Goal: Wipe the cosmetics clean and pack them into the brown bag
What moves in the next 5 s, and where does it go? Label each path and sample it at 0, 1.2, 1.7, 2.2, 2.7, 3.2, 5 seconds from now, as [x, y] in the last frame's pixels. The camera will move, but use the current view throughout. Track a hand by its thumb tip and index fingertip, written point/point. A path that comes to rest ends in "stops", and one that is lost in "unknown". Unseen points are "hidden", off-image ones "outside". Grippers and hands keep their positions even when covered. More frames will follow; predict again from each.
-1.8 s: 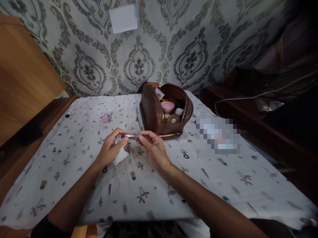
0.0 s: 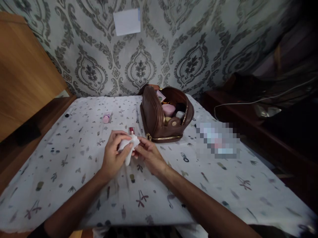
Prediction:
white wipe: [129, 147] [135, 155] [133, 156] [131, 157] [134, 155] [112, 130] [132, 141]
dark red lip gloss: [132, 133] [135, 135] [136, 133] [137, 132] [140, 134] [136, 135] [141, 148]
left hand: [131, 143]/[131, 140] [132, 142]/[134, 133] [135, 148]/[133, 149] [133, 149]/[135, 143] [137, 147]/[137, 150] [112, 125]/[112, 128] [133, 136]/[132, 132]
right hand: [133, 145]/[132, 141] [136, 143]/[133, 137] [135, 144]/[137, 140] [137, 141]/[137, 142] [138, 141]/[136, 146] [140, 137]/[140, 144] [132, 157]/[132, 139]

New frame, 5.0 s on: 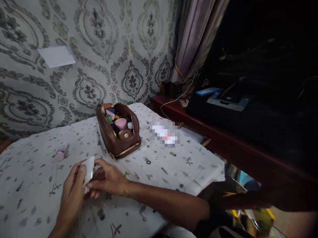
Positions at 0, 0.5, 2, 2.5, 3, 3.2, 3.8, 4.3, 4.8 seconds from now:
white wipe: [88, 171] [95, 173] hidden [103, 179] [67, 169] [86, 169] [79, 166] [83, 169] [78, 169]
dark red lip gloss: [97, 175] [104, 164] [122, 123] stops
small yellow cream jar: [81, 175] [81, 175] [81, 175] [81, 175] [81, 175] [82, 175] [85, 178] [90, 179] [88, 178]
left hand: [86, 166]/[89, 160] [92, 169]/[95, 161] unknown
right hand: [82, 193]/[88, 169] [89, 171]/[96, 163] [121, 113]/[120, 117] unknown

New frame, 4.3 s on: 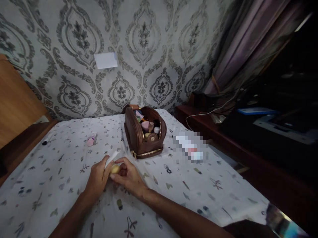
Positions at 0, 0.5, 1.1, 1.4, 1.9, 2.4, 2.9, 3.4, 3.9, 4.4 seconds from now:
white wipe: [111, 159] [107, 157] [108, 159] [118, 161] [111, 162] [115, 167] [118, 170] [118, 169] [113, 163] [95, 138]
small yellow cream jar: [115, 169] [113, 168] [118, 158] [125, 160] [117, 162] [146, 119] [143, 124] [144, 125] [142, 127] [142, 127]
pink and white cosmetic tube: [91, 140] [91, 140] [91, 140] [91, 140] [91, 140] [91, 140] [91, 140] [91, 140] [91, 140] [99, 144]
left hand: [112, 161]/[112, 165] [110, 158]/[108, 164] [102, 151]/[116, 151] [118, 159]/[121, 151] [113, 155]/[115, 158] [118, 159]/[120, 158] [122, 163]/[125, 164] [122, 163]/[124, 166] [115, 156]/[116, 158] [95, 140]/[95, 135]
right hand: [109, 177]/[115, 164] [111, 176]/[113, 164] [120, 161]/[121, 152] [118, 165]/[119, 155] [115, 168]/[120, 160] [145, 121]/[145, 110] [144, 128]/[141, 123] [145, 124]/[142, 122] [115, 148]/[121, 158] [119, 151]/[118, 158]

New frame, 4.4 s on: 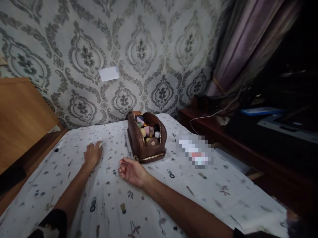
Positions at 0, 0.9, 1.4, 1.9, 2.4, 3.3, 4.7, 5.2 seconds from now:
white wipe: [100, 144] [123, 174] [115, 165] [109, 164] [118, 164] [110, 164] [108, 160] [115, 160]
pink and white cosmetic tube: [104, 150] [120, 158] [118, 181] [118, 174] [123, 174] [119, 163] [122, 165] [121, 165]
left hand: [101, 146]/[100, 142] [123, 171]/[124, 167] [117, 156]/[117, 156] [110, 155]/[111, 155] [120, 163]/[119, 150] [116, 162]/[111, 148] [108, 156]/[111, 153] [119, 163]/[119, 154]
right hand: [122, 156]/[121, 163] [121, 154]/[110, 164] [114, 180]/[109, 174] [114, 172]/[112, 172] [120, 163]/[120, 173] [116, 168]/[117, 165] [120, 171]/[118, 160] [122, 163]/[120, 158]

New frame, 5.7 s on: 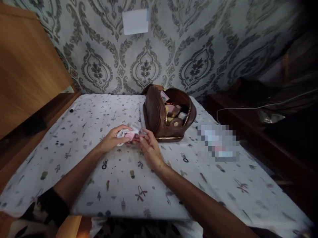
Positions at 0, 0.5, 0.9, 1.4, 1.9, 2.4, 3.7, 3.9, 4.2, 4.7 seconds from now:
white wipe: [125, 134] [117, 141] [112, 137] [124, 127] [141, 137] [124, 138] [119, 131] [119, 132] [119, 133] [123, 138]
pink and white cosmetic tube: [131, 136] [133, 138] [129, 139] [128, 142] [131, 132] [132, 136] [129, 139] [128, 143] [124, 143] [129, 140]
left hand: [131, 138]/[132, 131] [123, 144]/[127, 139] [121, 132]/[122, 131] [123, 129]/[127, 127] [132, 145]/[143, 138] [123, 131]/[126, 123] [125, 128]/[123, 125] [124, 126]/[120, 128] [119, 123]/[117, 130] [125, 129]/[123, 124]
right hand: [140, 136]/[141, 129] [135, 138]/[139, 133] [137, 137]/[138, 140] [129, 144]/[129, 150] [132, 142]/[133, 145] [133, 141]/[132, 142] [129, 145]/[129, 146] [128, 144]/[127, 140] [123, 153]/[122, 141] [135, 137]/[126, 146]

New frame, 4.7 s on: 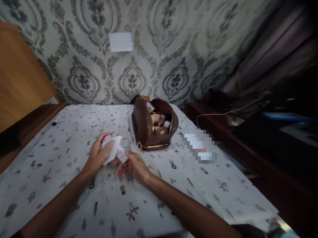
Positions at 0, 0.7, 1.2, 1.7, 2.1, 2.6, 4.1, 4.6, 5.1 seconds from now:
white wipe: [112, 149] [110, 152] [111, 153] [113, 154] [114, 155] stops
pink and white cosmetic tube: [118, 151] [131, 142] [165, 97] [161, 106] [163, 108] stops
left hand: [114, 140]/[112, 135] [115, 137]/[116, 141] [115, 137]/[116, 139] [117, 141]/[118, 142] [118, 142]/[118, 145] [116, 145]/[115, 146] [121, 146]/[120, 151] [122, 146]/[121, 147] [122, 147]/[121, 150]
right hand: [124, 149]/[115, 158] [139, 139]/[139, 147] [169, 99]/[170, 107] [163, 109]/[162, 111] [157, 98]/[154, 98] [155, 102]/[152, 101] [150, 104]/[152, 101] [155, 108]/[157, 103] [154, 107]/[156, 103]

